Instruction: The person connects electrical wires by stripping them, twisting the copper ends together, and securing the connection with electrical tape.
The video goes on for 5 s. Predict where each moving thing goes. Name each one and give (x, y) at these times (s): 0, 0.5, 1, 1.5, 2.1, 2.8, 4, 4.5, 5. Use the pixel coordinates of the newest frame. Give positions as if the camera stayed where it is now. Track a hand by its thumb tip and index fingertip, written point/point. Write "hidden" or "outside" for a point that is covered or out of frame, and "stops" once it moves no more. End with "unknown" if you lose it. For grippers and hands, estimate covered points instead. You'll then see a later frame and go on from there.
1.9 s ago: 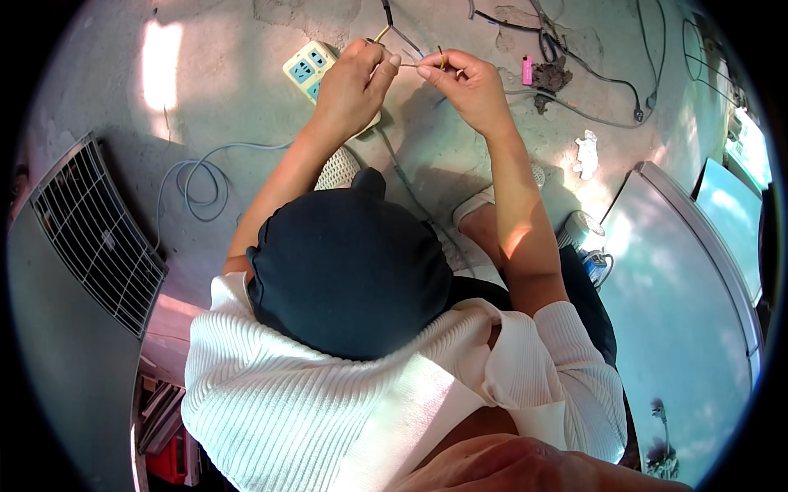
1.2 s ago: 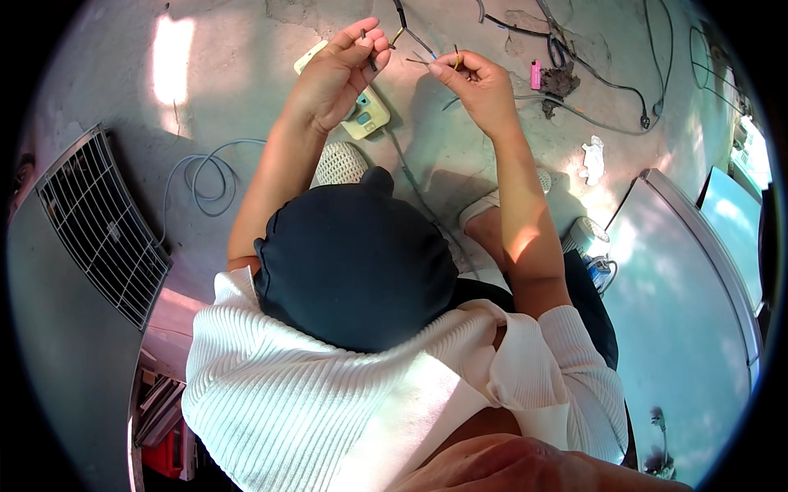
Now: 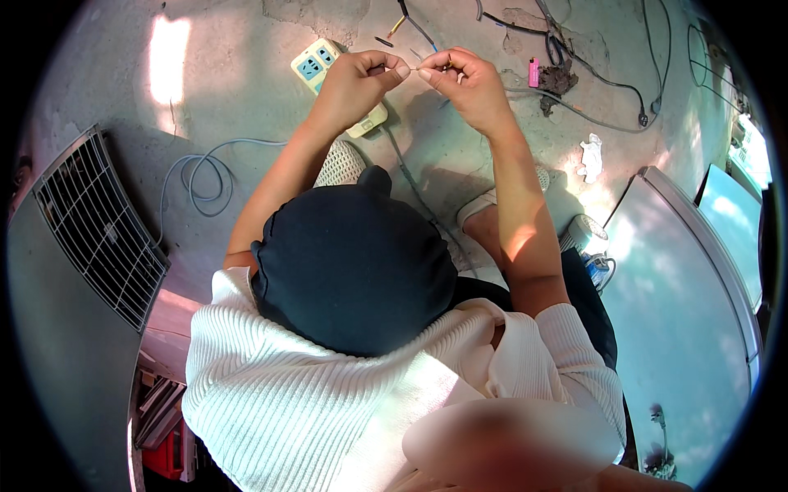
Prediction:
black heat-shrink tube: hidden hidden (361, 28) (401, 30) (398, 37) (397, 37) (397, 43) (396, 45) (389, 42)
left hand: (403, 71)/(402, 75) (391, 63)/(393, 70) (373, 30)/(386, 24) (382, 18)/(390, 26) (388, 28)/(392, 38) (387, 29)/(393, 38) (383, 32)/(389, 41) (388, 36)/(388, 43) (403, 46)/(400, 46)
right hand: (425, 74)/(424, 70) (426, 70)/(424, 64) (432, 65)/(426, 62) (439, 53)/(436, 54) (436, 50)/(435, 50) (436, 51)/(434, 50) (431, 60)/(432, 53) (429, 61)/(429, 54) (426, 64)/(431, 60)

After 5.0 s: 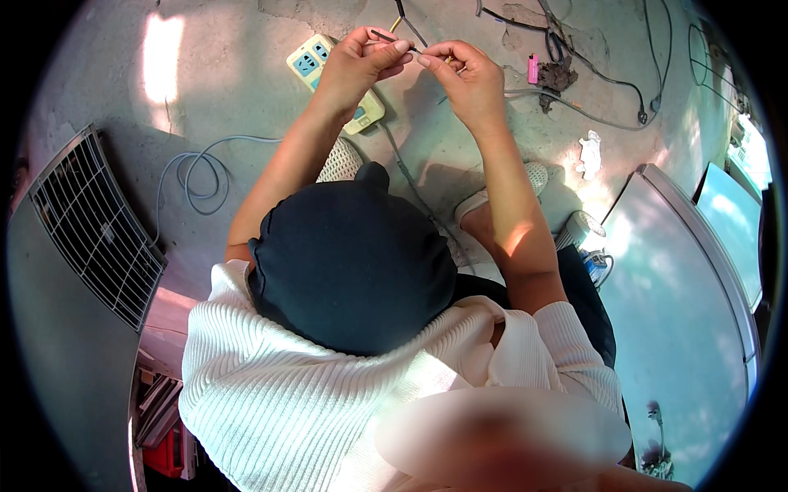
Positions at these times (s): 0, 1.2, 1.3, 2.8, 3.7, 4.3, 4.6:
black heat-shrink tube: (387, 38) (388, 41) (387, 41) (416, 51) (417, 57) (420, 57) (429, 67)
left hand: (400, 42)/(397, 42) (411, 54)/(403, 45) (410, 53)/(402, 44) (401, 42)/(406, 43) (429, 64)/(423, 59) (401, 51)/(398, 43) (407, 63)/(405, 61)
right hand: (423, 60)/(429, 56) (426, 62)/(433, 52) (428, 61)/(433, 50) (443, 65)/(439, 55) (452, 69)/(443, 49) (439, 74)/(443, 50) (421, 77)/(428, 52)

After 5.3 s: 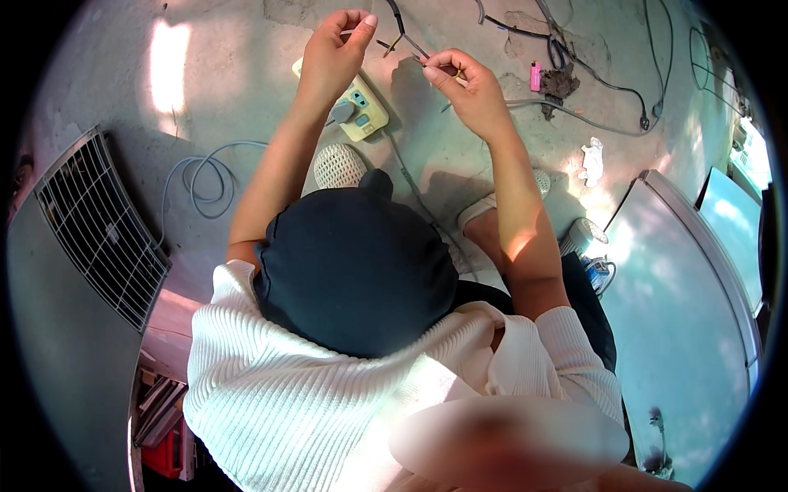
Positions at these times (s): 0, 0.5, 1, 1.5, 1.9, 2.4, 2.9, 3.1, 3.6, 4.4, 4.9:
black cable with yellow and blue wires: (399, 21) (406, 20) (412, 16) (411, 8) (373, 4) (378, 7) (389, 8) (393, 9) (401, 10) (420, 5) (418, 11)
gray power cord with stripped wires: (459, 75) (470, 74) (486, 74) (491, 75) (492, 78) (493, 76) (488, 80) (493, 76) (489, 81) (506, 78) (503, 85)
black heat-shrink tube: (428, 68) (434, 62) hidden hidden hidden hidden hidden hidden hidden hidden (464, 70)
left hand: (377, 21)/(372, 25) (398, 41)/(399, 38) (411, 50)/(418, 38) (419, 50)/(427, 40) (435, 48)/(440, 37) (438, 55)/(440, 48) (440, 52)/(438, 46) (441, 51)/(439, 45) (439, 45)/(437, 41) (436, 46)/(441, 33) (433, 41)/(439, 40)
right hand: (428, 72)/(428, 70) (437, 68)/(437, 65) (453, 61)/(452, 61) (459, 62)/(456, 63) (460, 65)/(456, 63) (462, 62)/(456, 58) (455, 69)/(456, 64) (459, 69)/(459, 63) (456, 64)/(457, 62) (468, 61)/(468, 58) (474, 77)/(467, 67)

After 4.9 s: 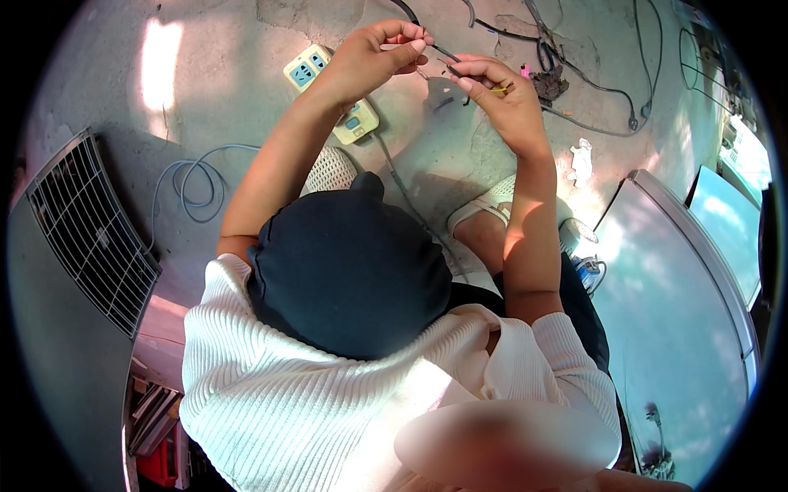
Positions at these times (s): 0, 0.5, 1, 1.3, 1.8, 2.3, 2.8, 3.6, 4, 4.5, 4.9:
black heat-shrink tube: (454, 73) (452, 68) (457, 66) (464, 57) (459, 57) (458, 62) (452, 54) hidden hidden hidden hidden
left hand: (424, 44)/(430, 43) (426, 40)/(435, 36) (430, 46)/(433, 42) (436, 51)/(438, 47) (441, 50)/(444, 44) (437, 46)/(438, 43) (436, 46)/(438, 41) (433, 45)/(438, 36) (434, 45)/(435, 38) (436, 50)/(439, 40) (437, 53)/(440, 44)
right hand: (464, 79)/(457, 69) (466, 79)/(458, 67) (468, 78)/(467, 69) (471, 67)/(470, 63) (465, 65)/(465, 62) (466, 72)/(471, 62) (457, 57)/(458, 53) stops

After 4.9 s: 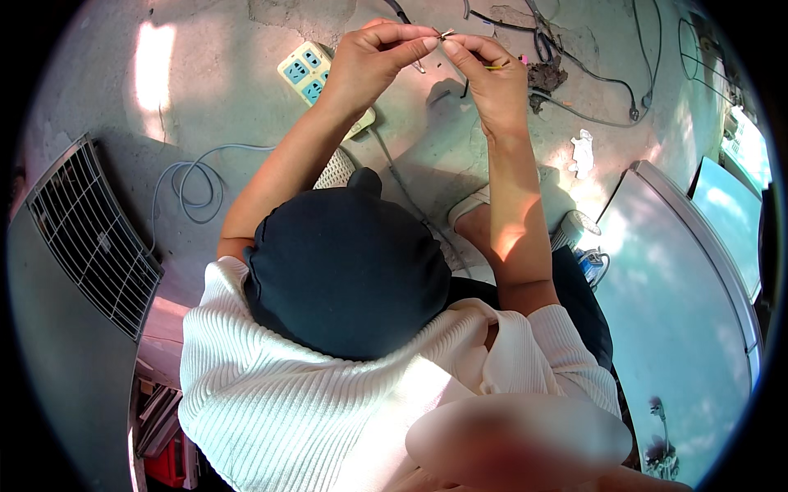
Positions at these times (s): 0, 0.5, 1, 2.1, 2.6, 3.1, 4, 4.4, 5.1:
black cable with yellow and blue wires: (400, 12) (402, 14) (402, 15) (393, 17) (391, 19) (387, 17) (419, 16) (428, 19) (416, 22)
gray power cord with stripped wires: (485, 66) (483, 70) (485, 72) (466, 86) (463, 87) (469, 84) (468, 92) (470, 93) (462, 93)
left hand: (431, 45)/(434, 35) (427, 44)/(431, 38) (422, 43)/(429, 41) (416, 48)/(425, 51) (412, 45)/(423, 54) (424, 60)/(417, 55) (434, 55)/(438, 47) (443, 71)/(443, 56) (441, 66)/(438, 58)
right hand: (448, 46)/(448, 42) (445, 49)/(447, 43) (443, 52)/(443, 43) (438, 65)/(439, 63) (437, 62)/(436, 60) (447, 59)/(446, 57) (457, 66)/(457, 61) (462, 65)/(459, 60) (452, 60)/(452, 55)

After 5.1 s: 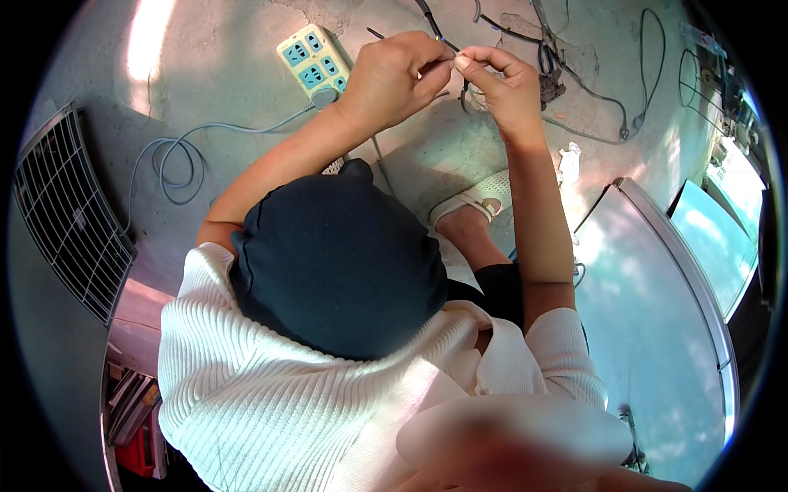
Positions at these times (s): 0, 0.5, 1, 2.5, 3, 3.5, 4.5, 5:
black cable with yellow and blue wires: (430, 18) (431, 18) (437, 21) (414, 27) (402, 23) outside (426, 3) (429, 10)
gray power cord with stripped wires: (464, 95) (463, 92) (466, 93) (451, 92) (448, 91) (512, 86) (464, 59) (479, 80)
black heat-shrink tube: hidden hidden hidden hidden (435, 80) (489, 64) hidden hidden
left hand: (448, 66)/(446, 58) (442, 63)/(440, 53) (446, 61)/(446, 59) (424, 67)/(432, 74) (420, 65)/(420, 77) (473, 50)/(469, 63) (426, 58)/(425, 63) (452, 68)/(432, 58)
right hand: (460, 62)/(460, 56) (458, 60)/(459, 55) (469, 62)/(472, 57) (445, 80)/(448, 79) (447, 87)/(444, 74) (477, 124)/(485, 38) (433, 48)/(424, 52) (441, 44)/(429, 48)

